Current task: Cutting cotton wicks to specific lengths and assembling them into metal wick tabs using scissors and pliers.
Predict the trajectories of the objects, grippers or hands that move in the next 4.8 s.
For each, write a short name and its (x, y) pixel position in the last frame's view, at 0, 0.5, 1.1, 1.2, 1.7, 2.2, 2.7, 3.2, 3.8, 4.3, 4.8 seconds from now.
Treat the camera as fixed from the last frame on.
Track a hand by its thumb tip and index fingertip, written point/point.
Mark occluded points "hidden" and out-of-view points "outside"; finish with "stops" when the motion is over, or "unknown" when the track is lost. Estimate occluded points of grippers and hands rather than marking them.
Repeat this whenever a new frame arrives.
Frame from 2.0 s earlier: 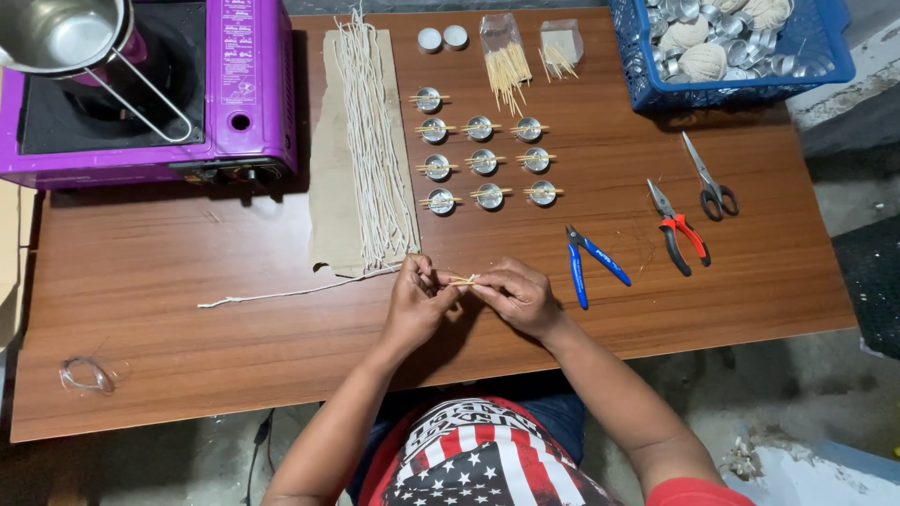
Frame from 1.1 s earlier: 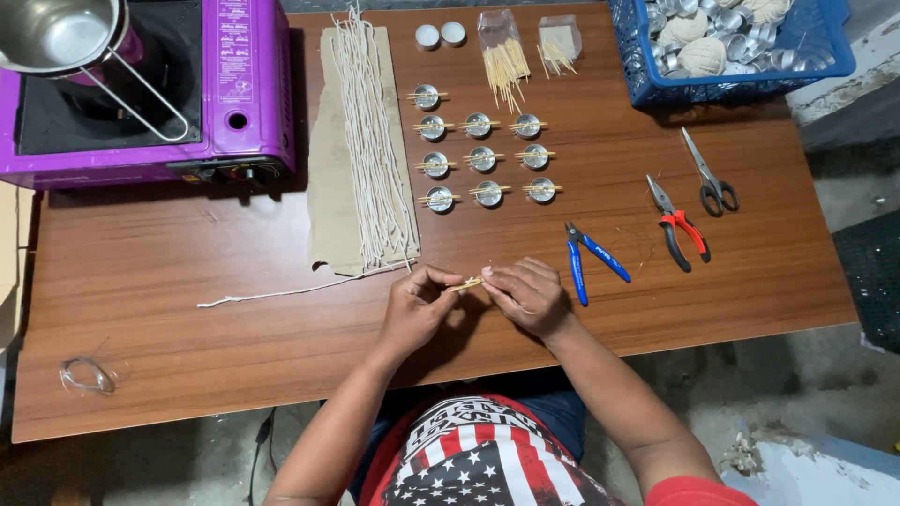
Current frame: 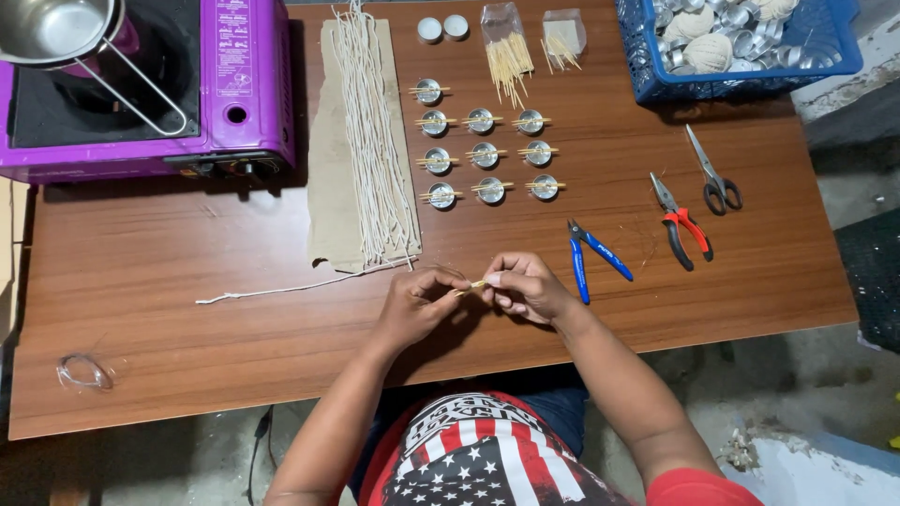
toothpick pair clamping a short wick: (474, 287) (473, 289) (470, 292) (470, 293) (470, 291) (468, 282) (475, 271) (473, 270) (471, 270) stops
left hand: (462, 293)/(465, 289) (468, 295)/(466, 278) (467, 293)/(440, 278) (467, 294)/(440, 279) (467, 291)/(441, 277) (462, 283)/(456, 269) (452, 277)/(461, 274) (456, 276)/(458, 271) (451, 275)/(452, 276) (452, 271)/(456, 272) (447, 268)/(448, 268)
right hand: (490, 278)/(487, 284) (487, 285)/(488, 285) (486, 287)/(487, 287) (486, 288)/(486, 287) (485, 287)/(486, 286) (487, 280)/(486, 279) (492, 275)/(493, 271) (488, 272)/(487, 268) stops

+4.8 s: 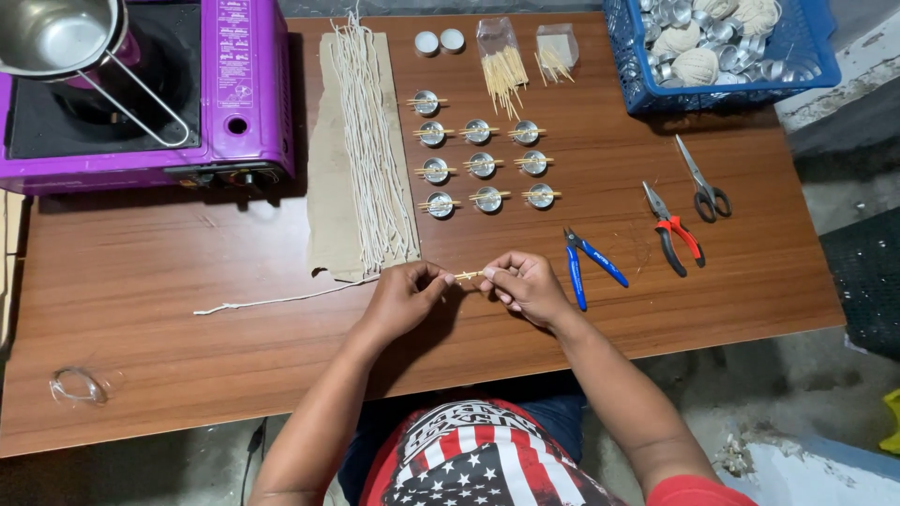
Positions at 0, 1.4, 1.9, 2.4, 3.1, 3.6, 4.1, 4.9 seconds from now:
toothpick pair clamping a short wick: (465, 275) (449, 267) (451, 265) (448, 264) stops
small metal tealight cup: hidden hidden hidden (699, 14) (510, 85) (487, 79) (475, 95) (474, 95)
left hand: (447, 278)/(447, 278) (427, 273)/(429, 278) (433, 266)/(429, 277) (424, 270)/(426, 275) stops
right hand: (487, 273)/(486, 271) (673, 33)/(680, 27) (690, 26)/(693, 11) (685, 20)/(697, 13) (515, 103)/(505, 67) (486, 92)/(482, 68) (476, 113)/(469, 78) (525, 92)/(516, 74)

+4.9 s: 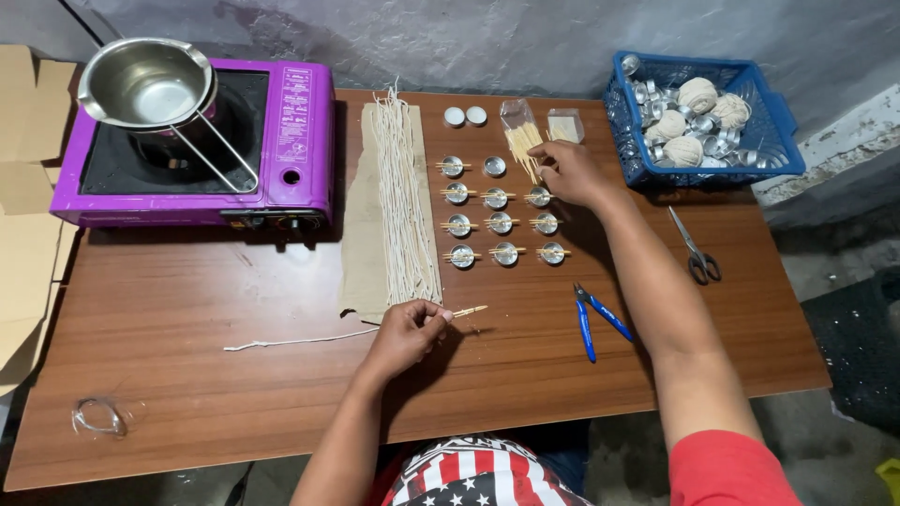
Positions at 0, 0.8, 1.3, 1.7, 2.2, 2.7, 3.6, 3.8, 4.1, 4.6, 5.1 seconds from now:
toothpick pair clamping a short wick: (467, 311) (467, 312) (468, 311) (467, 311) (466, 311) (466, 310) (462, 312) (462, 313) (458, 303) (480, 245) (497, 163)
left hand: (444, 318)/(446, 322) (444, 317)/(447, 319) (445, 319)/(449, 321) (444, 318)/(448, 320) (444, 318)/(448, 320) (445, 317)/(447, 320) (445, 318)/(448, 320) (445, 315)/(448, 318) (437, 311)/(440, 316) stops
right hand: (540, 167)/(532, 152) (491, 207)/(496, 188) (493, 204)/(493, 183) (496, 203)/(497, 185) (496, 204)/(499, 187) (499, 203)/(501, 184) (466, 303)/(463, 293) (462, 310)/(469, 305) (469, 307)/(476, 304) (486, 248)/(488, 247) (512, 167)/(510, 162)

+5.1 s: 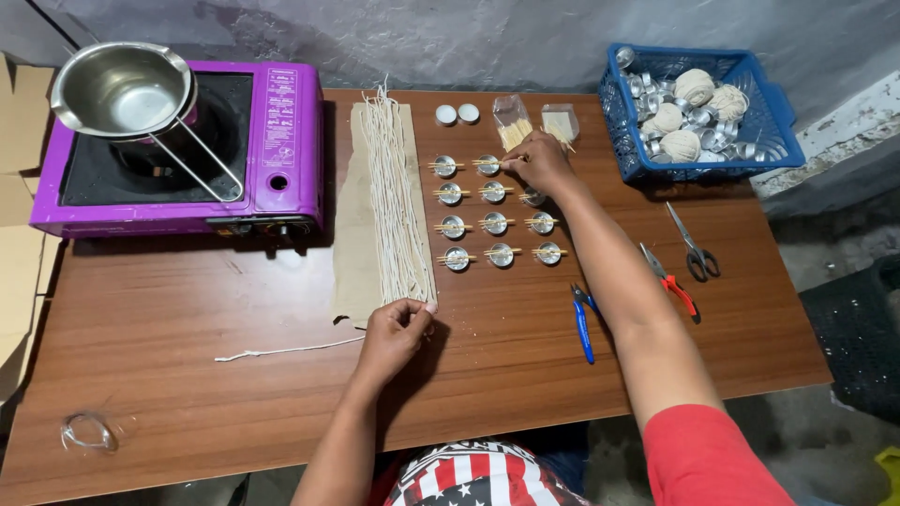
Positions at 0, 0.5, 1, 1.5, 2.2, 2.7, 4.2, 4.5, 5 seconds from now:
pair of plain toothpicks: hidden hidden hidden hidden (538, 149) (506, 251) (474, 331) stops
left hand: (430, 310)/(434, 314) (430, 311)/(434, 316) (430, 312)/(434, 315) (428, 311)/(432, 313) (430, 312)/(434, 316) (451, 316)/(453, 307) (466, 335)/(467, 324) (464, 340)/(467, 334) (464, 338)/(467, 334)
right hand: (506, 165)/(504, 160) (506, 166)/(504, 157) (542, 168)/(544, 163) (512, 161)/(521, 163) (540, 155)/(539, 162) (527, 267)/(520, 264) (486, 333)/(483, 329) stops

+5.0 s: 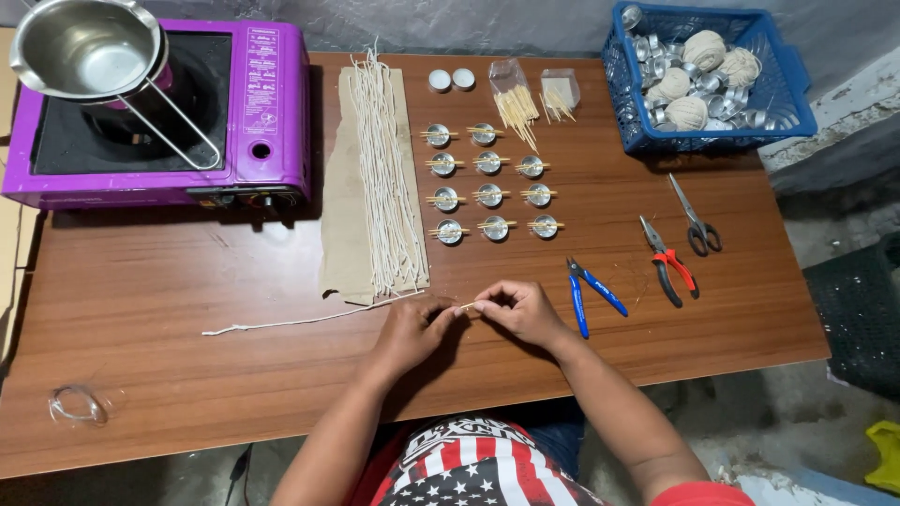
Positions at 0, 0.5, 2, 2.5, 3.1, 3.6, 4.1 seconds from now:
pair of plain toothpicks: (468, 305) (502, 279) (530, 264) stops
black-handled scissors: (695, 221) (695, 221) (696, 222) (696, 227) (569, 275) (464, 343) (457, 341)
long white cotton wick: (309, 320) (309, 320) (318, 321) (330, 319) (338, 324) stops
left hand: (457, 311)/(460, 307) (448, 307)/(450, 302) (409, 300)/(407, 299) (415, 304)/(411, 299) (424, 305)/(424, 303) stops
right hand: (475, 305)/(473, 300) (523, 277)/(519, 275) (704, 240)/(711, 218) (698, 245)/(701, 228) (571, 309)/(553, 281) (467, 367)/(460, 361) (453, 363)/(449, 356)

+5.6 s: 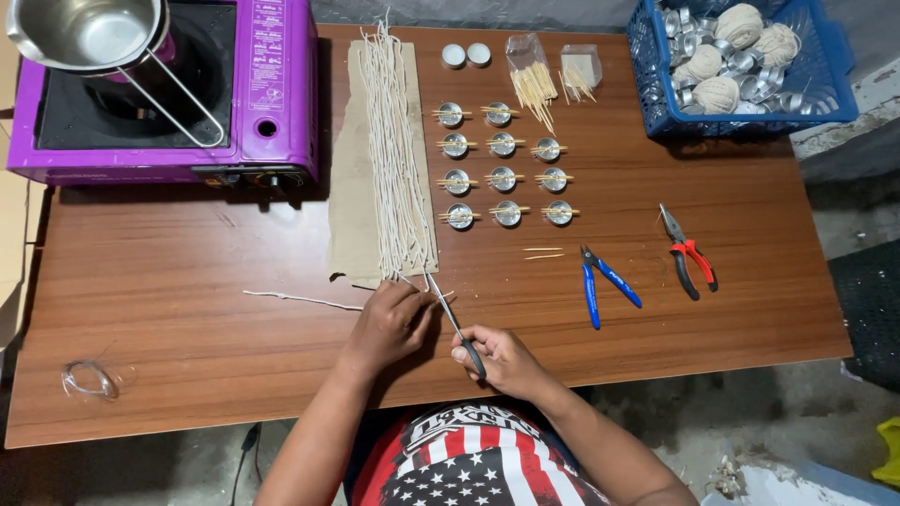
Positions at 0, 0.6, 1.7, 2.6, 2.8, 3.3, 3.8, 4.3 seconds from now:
pair of plain toothpicks: (544, 253) (544, 253) (544, 253) (544, 253) (544, 253) (545, 261) (502, 290) (495, 290)
black-handled scissors: (463, 337) (463, 339) (734, 233) stops
long white cotton wick: (346, 306) (343, 302) (314, 283) stops
short white wick piece: hidden hidden (463, 301) (463, 301) (463, 301) (484, 290) stops
left hand: (432, 304)/(433, 303) (430, 306)/(429, 303) (450, 304)/(446, 304) (458, 300)/(455, 299) (462, 301)/(459, 300) (486, 292)/(483, 286) (497, 291)/(495, 282) (495, 293)/(488, 270)
right hand: (453, 353)/(450, 349) (454, 358)/(453, 350) (734, 250)/(744, 242) (622, 254)/(617, 252) (556, 260)/(553, 246) (552, 262)/(560, 264) (503, 305)/(503, 296) (497, 302)/(493, 290)

